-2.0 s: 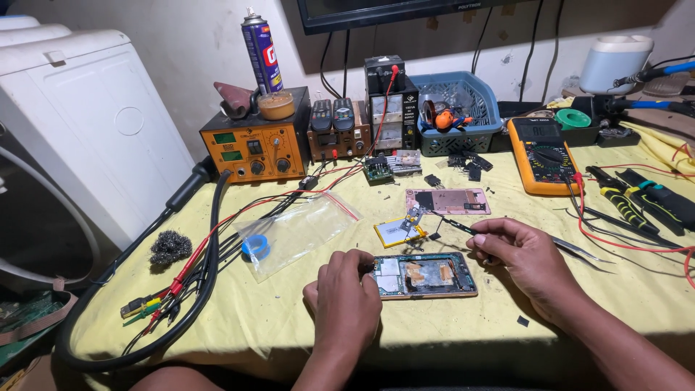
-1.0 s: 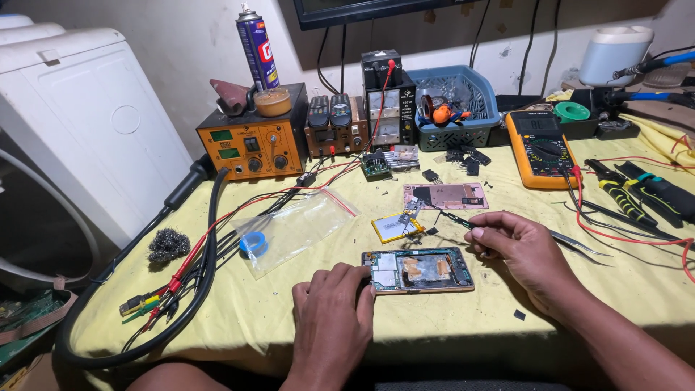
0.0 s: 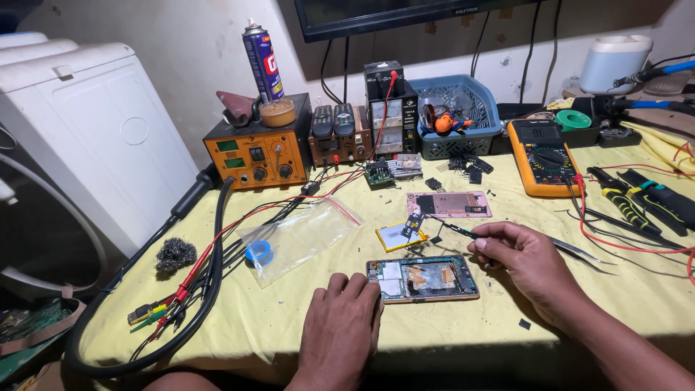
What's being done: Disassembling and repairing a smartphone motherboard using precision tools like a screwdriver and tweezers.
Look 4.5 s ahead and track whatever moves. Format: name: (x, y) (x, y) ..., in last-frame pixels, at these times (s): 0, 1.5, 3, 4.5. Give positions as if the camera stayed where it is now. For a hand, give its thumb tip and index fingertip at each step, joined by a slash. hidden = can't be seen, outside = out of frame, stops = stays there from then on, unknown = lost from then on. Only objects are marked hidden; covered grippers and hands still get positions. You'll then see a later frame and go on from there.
left hand: (381, 300)/(374, 298) (378, 302)/(373, 299) (377, 300)/(372, 302) (408, 267)/(368, 252)

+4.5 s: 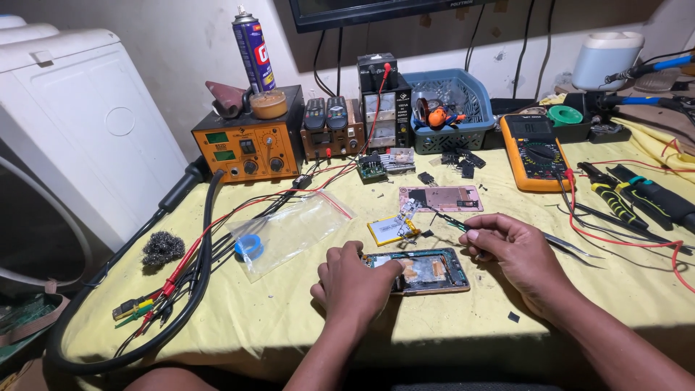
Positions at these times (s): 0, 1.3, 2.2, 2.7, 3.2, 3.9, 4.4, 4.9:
black plastic phone inner frame: (446, 218) (446, 217) (447, 219) (442, 218) (443, 217) (449, 213) (444, 233) (444, 233)
left hand: (400, 261)/(360, 246) (386, 279)/(361, 252) (392, 282)/(364, 252) (388, 279)/(380, 257) (388, 277)/(388, 270) (388, 279)/(383, 268) (381, 285)/(382, 269) (378, 284)/(381, 269)
right hand: (470, 234)/(464, 227) (466, 236)/(463, 221) (467, 237)/(464, 222) (468, 235)/(462, 226) (467, 234)/(462, 226) (481, 233)/(475, 226) (477, 238)/(467, 230) (409, 290)/(394, 278)

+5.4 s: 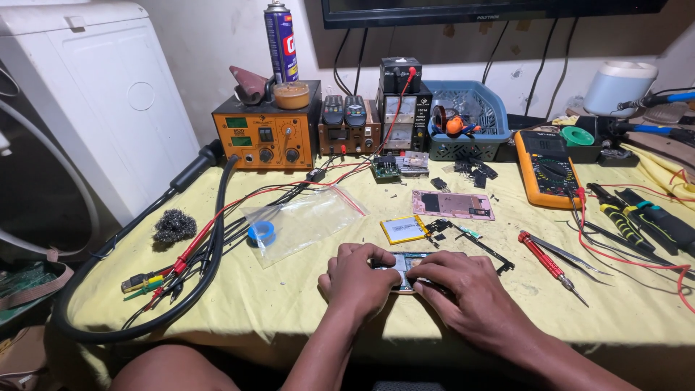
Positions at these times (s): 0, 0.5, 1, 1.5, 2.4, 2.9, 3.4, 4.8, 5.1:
left hand: (392, 279)/(396, 265) (395, 273)/(397, 265) (398, 274)/(396, 265) (401, 275)/(398, 266) (400, 274)/(399, 267) (396, 272)/(400, 266) (395, 272)/(399, 266) (406, 272)/(397, 264) (429, 261)/(437, 258)
right hand: (416, 287)/(407, 278) (417, 292)/(406, 277) (422, 287)/(409, 275) (421, 285)/(407, 274) (422, 288)/(409, 279) (414, 291)/(405, 282) (404, 294)/(410, 286) (493, 267)/(472, 260) (493, 270)/(471, 264)

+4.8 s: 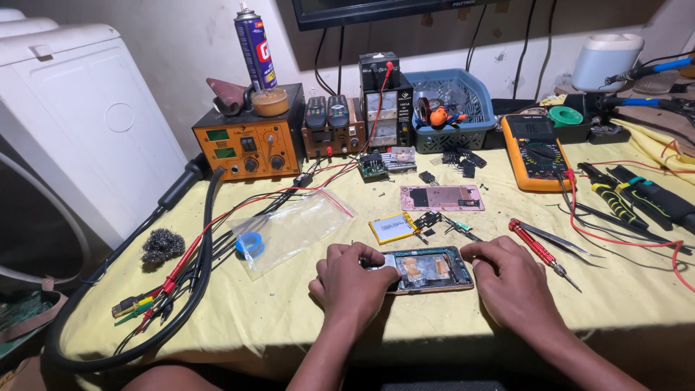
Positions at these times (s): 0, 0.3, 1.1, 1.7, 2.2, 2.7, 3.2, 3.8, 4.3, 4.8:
left hand: (394, 274)/(385, 266) (416, 261)/(425, 256) (429, 273)/(452, 263) (441, 268)/(455, 270) (441, 265)/(447, 267) (443, 267)/(449, 268) (443, 265)/(449, 271) (435, 277)/(445, 281) (440, 279)/(453, 278) (446, 278)/(454, 279)

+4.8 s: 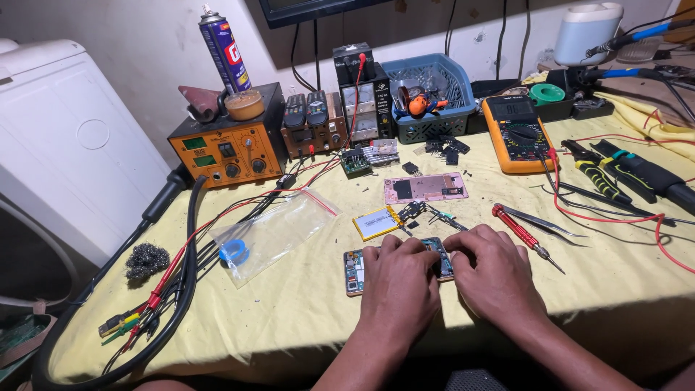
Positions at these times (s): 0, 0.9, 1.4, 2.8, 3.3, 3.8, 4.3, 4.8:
left hand: (428, 268)/(437, 269) (432, 274)/(437, 262) (422, 271)/(433, 273) (427, 261)/(430, 274) (424, 260)/(434, 267) (420, 249)/(426, 254) (428, 255)/(412, 249) (430, 254)/(412, 251)

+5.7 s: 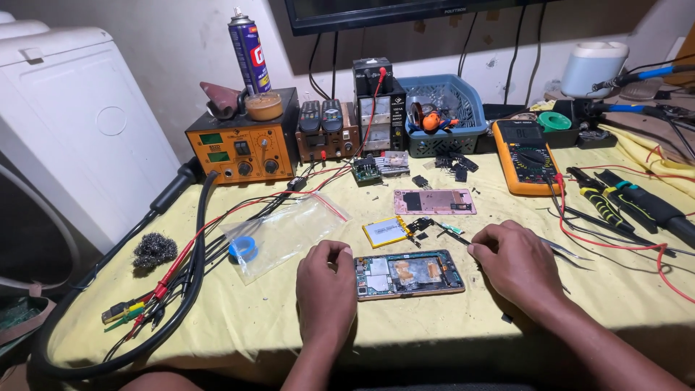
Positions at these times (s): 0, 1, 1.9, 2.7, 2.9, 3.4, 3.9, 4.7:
black plastic phone inner frame: (450, 232) (404, 261) (405, 266) stops
left hand: (342, 252)/(352, 256) (338, 256)/(350, 247) (341, 260)/(352, 248) (349, 268)/(354, 249) (355, 269)/(355, 250) (352, 268)/(355, 252) (358, 264)/(358, 251) (362, 269)/(359, 251)
right hand: (472, 246)/(473, 250) (424, 250)/(419, 248) (419, 252)/(413, 249) (422, 252)/(412, 245) (423, 254)/(411, 248) (446, 244)/(433, 237) (449, 262)/(442, 249) (457, 260)/(451, 249)

